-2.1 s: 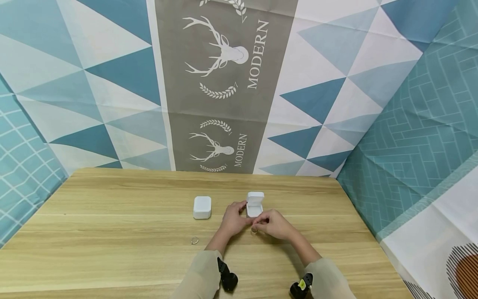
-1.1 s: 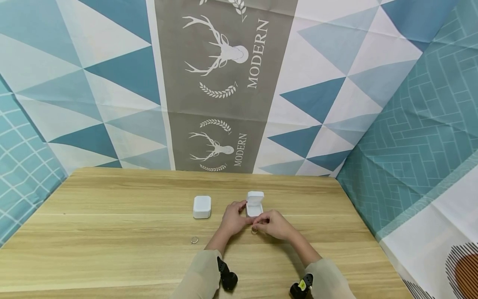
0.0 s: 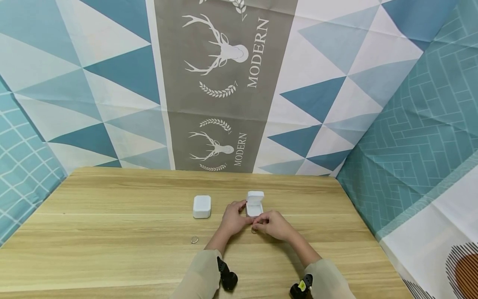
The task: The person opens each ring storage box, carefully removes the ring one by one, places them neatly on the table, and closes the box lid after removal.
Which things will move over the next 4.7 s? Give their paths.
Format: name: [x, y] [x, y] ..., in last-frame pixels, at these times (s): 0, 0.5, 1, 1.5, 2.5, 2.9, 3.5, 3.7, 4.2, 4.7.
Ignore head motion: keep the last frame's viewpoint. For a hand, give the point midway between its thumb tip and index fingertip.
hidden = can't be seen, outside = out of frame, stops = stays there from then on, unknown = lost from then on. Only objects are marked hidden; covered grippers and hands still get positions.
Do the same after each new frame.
right hand: [249, 230] [248, 230] [248, 230] [248, 230] [251, 227] [257, 219] [263, 207] [264, 203] [264, 194] [259, 191]

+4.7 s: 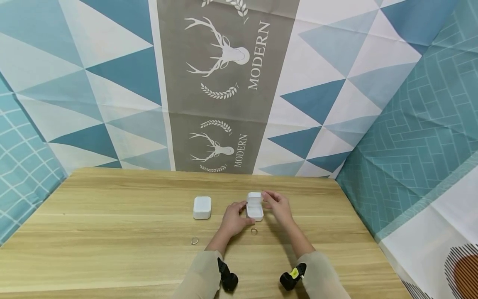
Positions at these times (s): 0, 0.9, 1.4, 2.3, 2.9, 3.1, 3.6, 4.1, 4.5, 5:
right hand: [259, 192] [253, 194] [253, 195] [253, 197] [253, 199] [253, 199] [253, 201] [253, 203] stops

